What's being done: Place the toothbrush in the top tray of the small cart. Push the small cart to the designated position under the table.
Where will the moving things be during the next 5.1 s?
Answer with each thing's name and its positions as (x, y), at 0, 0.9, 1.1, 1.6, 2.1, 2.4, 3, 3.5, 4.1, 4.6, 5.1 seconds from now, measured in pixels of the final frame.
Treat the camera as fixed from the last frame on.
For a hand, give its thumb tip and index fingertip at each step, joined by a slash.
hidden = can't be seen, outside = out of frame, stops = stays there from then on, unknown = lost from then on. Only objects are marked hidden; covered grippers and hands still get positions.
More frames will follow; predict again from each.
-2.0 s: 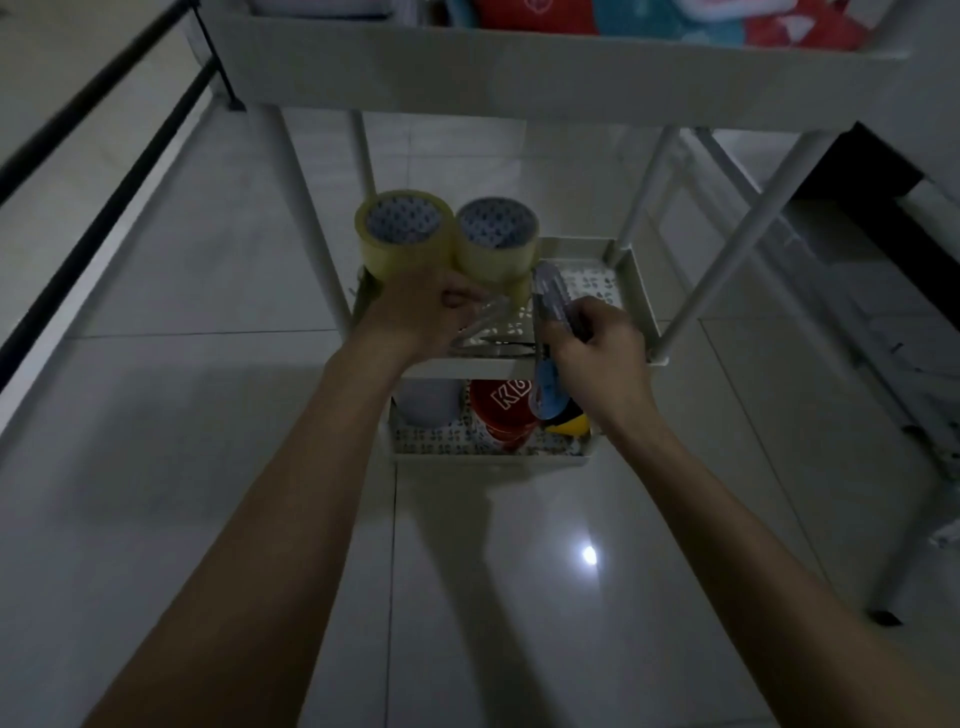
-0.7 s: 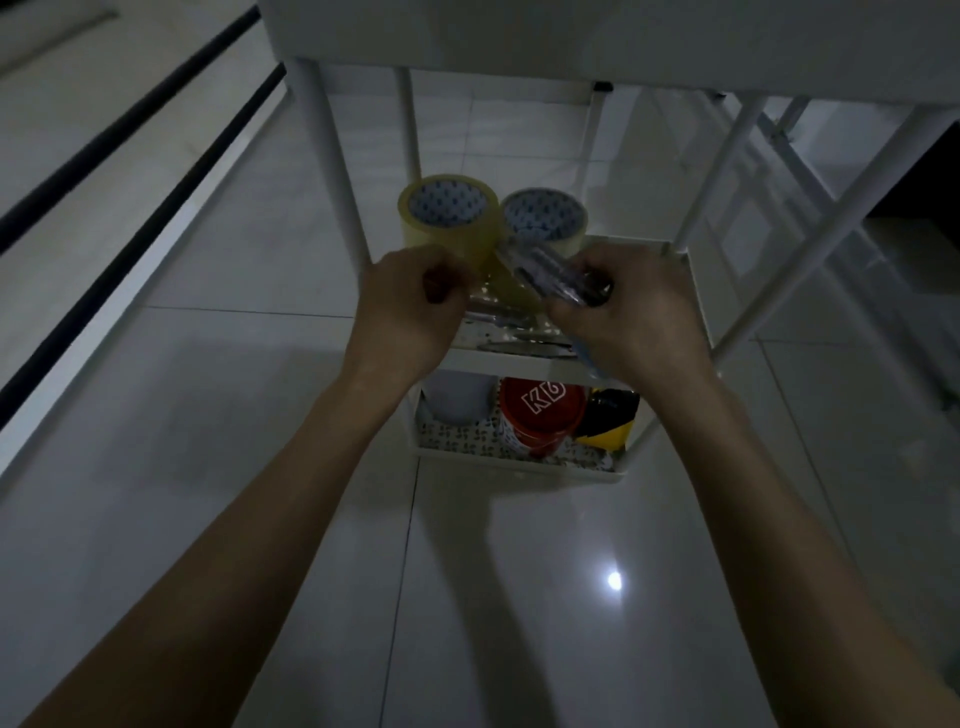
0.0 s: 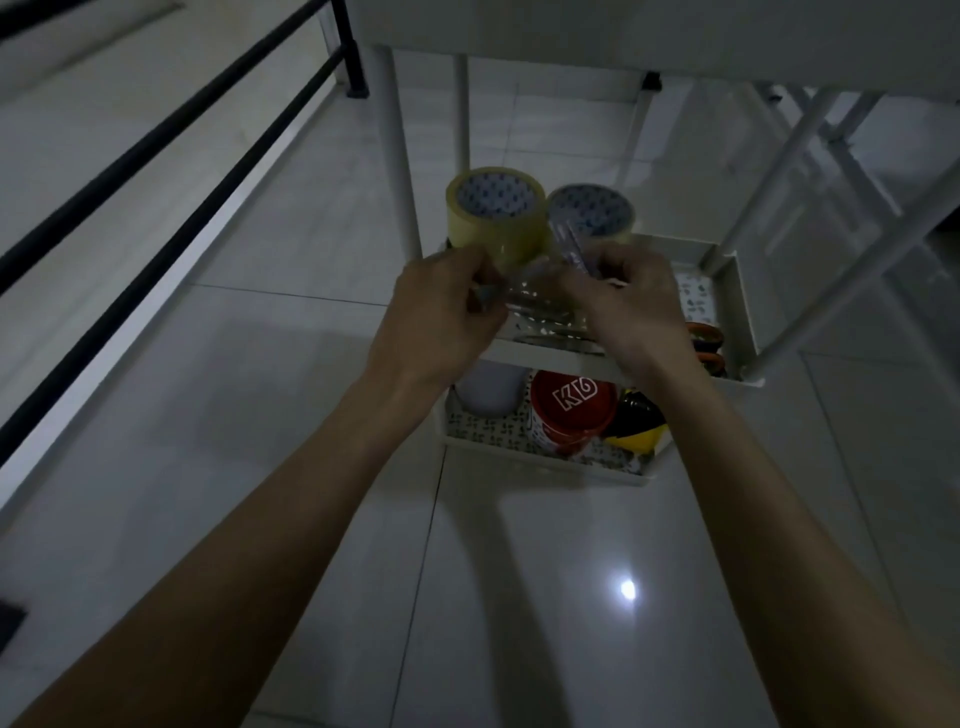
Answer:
white tiered cart: (585, 248) (585, 248) (585, 248) (585, 248) (585, 248) (585, 248) (585, 248) (585, 248) (613, 289) (705, 311) (895, 409)
blue toothbrush in clear wrapper: (578, 263) (587, 308) (551, 307) (541, 322) (545, 324) (543, 322) (562, 52) (562, 52) hidden hidden hidden
green toothbrush in clear wrapper: (510, 288) (519, 316) hidden hidden hidden hidden hidden hidden hidden hidden hidden
left hand: (501, 295)/(487, 295) (473, 297)/(480, 312) (548, 279)/(545, 279) (498, 307)/(507, 324) (516, 316)/(499, 330) (508, 317)/(516, 317) unknown
right hand: (547, 258)/(566, 283) (586, 272)/(588, 278) (568, 282)/(579, 284) (598, 304)/(584, 312) (586, 327)/(575, 339) (592, 331)/(589, 353) unknown

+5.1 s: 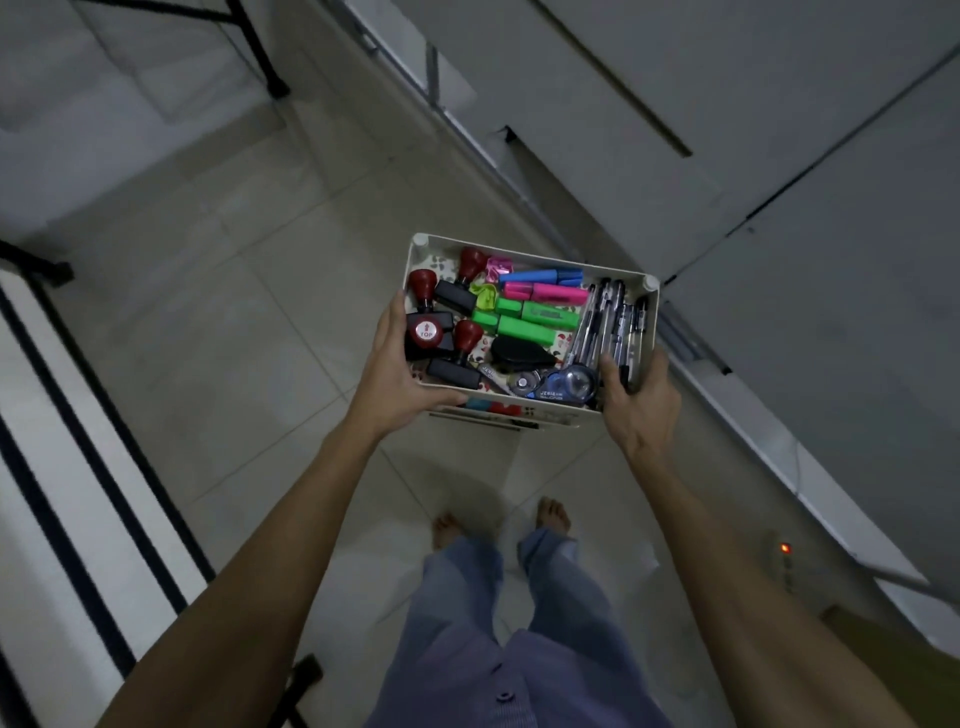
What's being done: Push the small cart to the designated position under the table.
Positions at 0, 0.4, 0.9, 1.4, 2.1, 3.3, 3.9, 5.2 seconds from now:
white tiered cart: (525, 330) (567, 339) (545, 335) (529, 308) (553, 284) (580, 218) (583, 183) (635, 139)
left hand: (472, 399)/(411, 289) (524, 385)/(489, 263) (530, 380)/(490, 257) (557, 366)/(463, 279) (575, 314)/(519, 204) (527, 185)/(507, 90) (564, 174)/(515, 83) (490, 187)/(507, 171)
right hand: (609, 355)/(637, 359) (662, 374)/(693, 376) (684, 351)/(667, 383) (672, 263)/(669, 284) (709, 258)/(700, 279) (670, 174)/(675, 219) (706, 125)/(698, 187) (626, 250)/(625, 257)

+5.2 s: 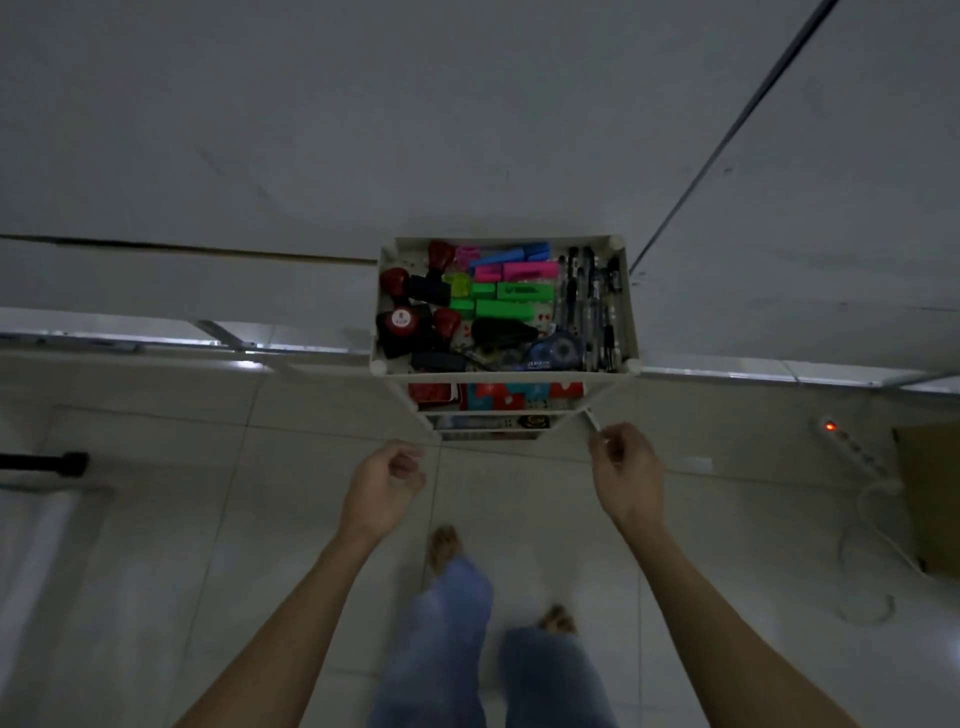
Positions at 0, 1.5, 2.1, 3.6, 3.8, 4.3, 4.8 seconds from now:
white tiered cart: (504, 330) (488, 354) (491, 363) (494, 377) stops
left hand: (418, 482)/(421, 457) (460, 409)/(460, 402) (447, 414)/(439, 405) (435, 435)/(435, 429) (431, 443)/(435, 442) (445, 451)/(449, 447) (501, 450)/(508, 434)
right hand: (597, 438)/(600, 443) (508, 411)/(506, 407) (523, 421)/(528, 415) (503, 433)/(505, 434) (470, 435)/(473, 433) (475, 444)/(475, 440) (537, 443)/(542, 434)

